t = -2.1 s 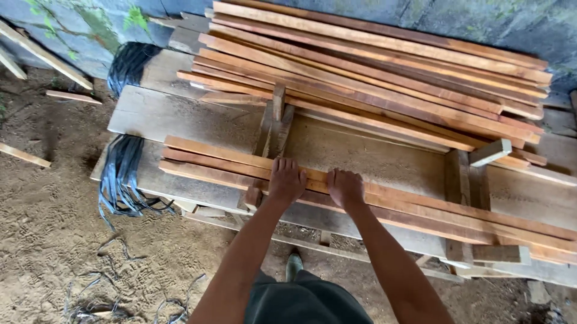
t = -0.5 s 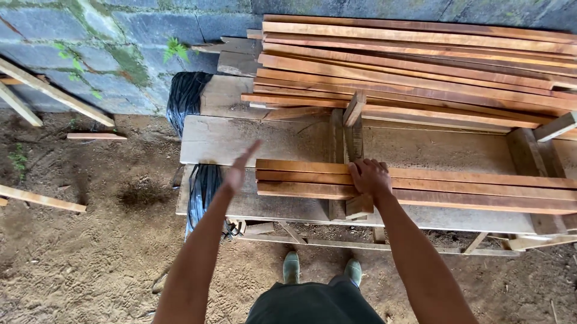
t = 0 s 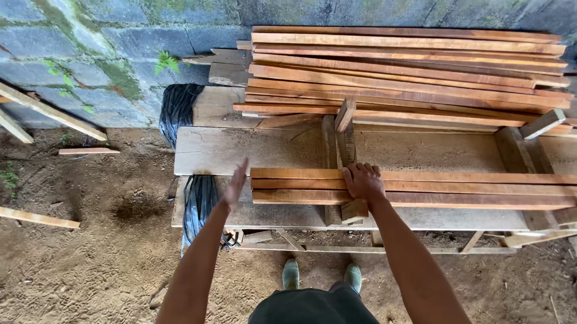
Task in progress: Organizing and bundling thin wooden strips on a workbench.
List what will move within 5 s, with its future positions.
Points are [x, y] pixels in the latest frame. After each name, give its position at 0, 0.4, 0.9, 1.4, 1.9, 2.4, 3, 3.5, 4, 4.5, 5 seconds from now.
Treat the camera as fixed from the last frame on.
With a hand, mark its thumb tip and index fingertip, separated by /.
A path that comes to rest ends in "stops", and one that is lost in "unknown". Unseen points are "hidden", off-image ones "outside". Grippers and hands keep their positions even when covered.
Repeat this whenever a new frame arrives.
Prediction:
bundle of thin wooden strips: [444, 190] [439, 186] [440, 186] [439, 185] [439, 186] [433, 183] [432, 177] [430, 180] [428, 182] stops
left hand: [244, 174]/[246, 157] [232, 171]/[240, 160] [248, 168]/[254, 161] [277, 172]/[276, 164] [281, 176]/[277, 160] [283, 183]/[279, 164] [287, 190]/[281, 169] [252, 196]/[254, 187] [191, 205]/[183, 205] [184, 195]/[183, 198] [185, 179]/[188, 181]
right hand: [345, 168]/[349, 169] [343, 168]/[346, 165] [340, 171]/[345, 165] [345, 166]/[347, 166] [344, 168]/[347, 162] [343, 173]/[344, 164] [324, 181]/[334, 179] [329, 182]/[336, 189] [326, 183]/[331, 183] [324, 184]/[330, 183] [325, 183]/[331, 189]

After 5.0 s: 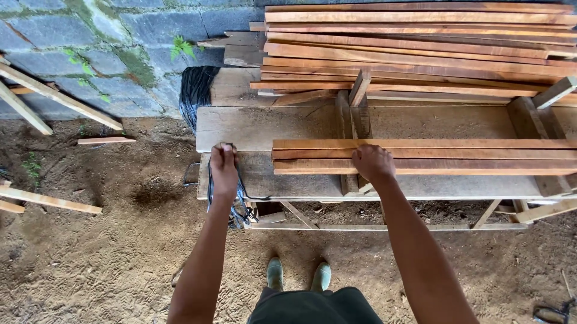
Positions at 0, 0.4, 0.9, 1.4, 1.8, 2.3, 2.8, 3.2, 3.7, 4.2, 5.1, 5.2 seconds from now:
black plastic tie strap: [240, 178] [276, 152] [335, 152] [357, 153] [315, 128] [327, 112] [372, 113] [433, 121] [441, 109] [440, 104] [415, 139] [415, 138]
left hand: [226, 147]/[229, 149] [272, 147]/[275, 149] [316, 163]/[318, 163] [320, 136]/[332, 141] [276, 119]/[289, 122] [272, 100]/[283, 103] [313, 102]/[323, 105] [413, 111]/[419, 115] [410, 107]/[418, 108] [399, 132]/[396, 129] [402, 176]/[398, 175] [397, 179]/[397, 174]
right hand: [354, 154]/[359, 160] [349, 152]/[352, 156] [332, 153]/[326, 160] [376, 161]/[373, 172] [420, 150]/[413, 153] [441, 137]/[434, 140] [491, 129]/[484, 132] [470, 123]/[463, 107] [461, 114]/[460, 111] [456, 105]/[452, 103] [409, 143]/[404, 144] [408, 143]/[404, 143]

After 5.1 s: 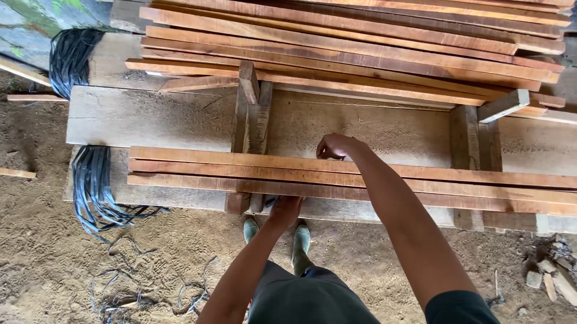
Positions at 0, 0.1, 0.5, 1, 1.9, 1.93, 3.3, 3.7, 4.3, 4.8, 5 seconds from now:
black plastic tie strap: [328, 156] [327, 155] [322, 155] [290, 214] [276, 232] [276, 232] [282, 178] [280, 174] [282, 172] [282, 178] [284, 176]
left hand: [303, 200]/[304, 196] [298, 203]/[302, 195] [279, 213]/[289, 197] [278, 226]/[289, 223] [251, 273]/[264, 267] [252, 272]/[265, 266] [285, 144]/[284, 140] [288, 147]/[283, 144] [295, 157]/[292, 146] [290, 157]/[291, 164] [289, 153]/[287, 163]
right hand: [321, 159]/[318, 159] [319, 160]/[317, 158] [326, 156]/[326, 154] [325, 185]/[325, 181] [305, 191]/[296, 189] [305, 190]/[296, 188] [287, 138]/[284, 135] [289, 143]/[289, 133] [298, 142]/[296, 141] [301, 167]/[296, 164] [306, 162]/[298, 158]

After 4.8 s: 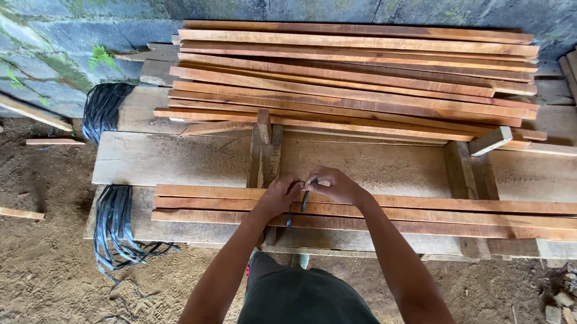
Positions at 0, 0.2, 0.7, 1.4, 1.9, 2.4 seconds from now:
black plastic tie strap: [292, 200] [294, 198] [292, 194] [296, 191] stops
left hand: [299, 181]/[300, 187] [298, 177]/[296, 186] [292, 173]/[300, 174] [294, 174]/[296, 179] stops
right hand: [310, 189]/[306, 187] [314, 185]/[307, 181] [309, 184]/[300, 180] [306, 161]/[308, 162] [303, 166]/[304, 170] [304, 164]/[303, 168]

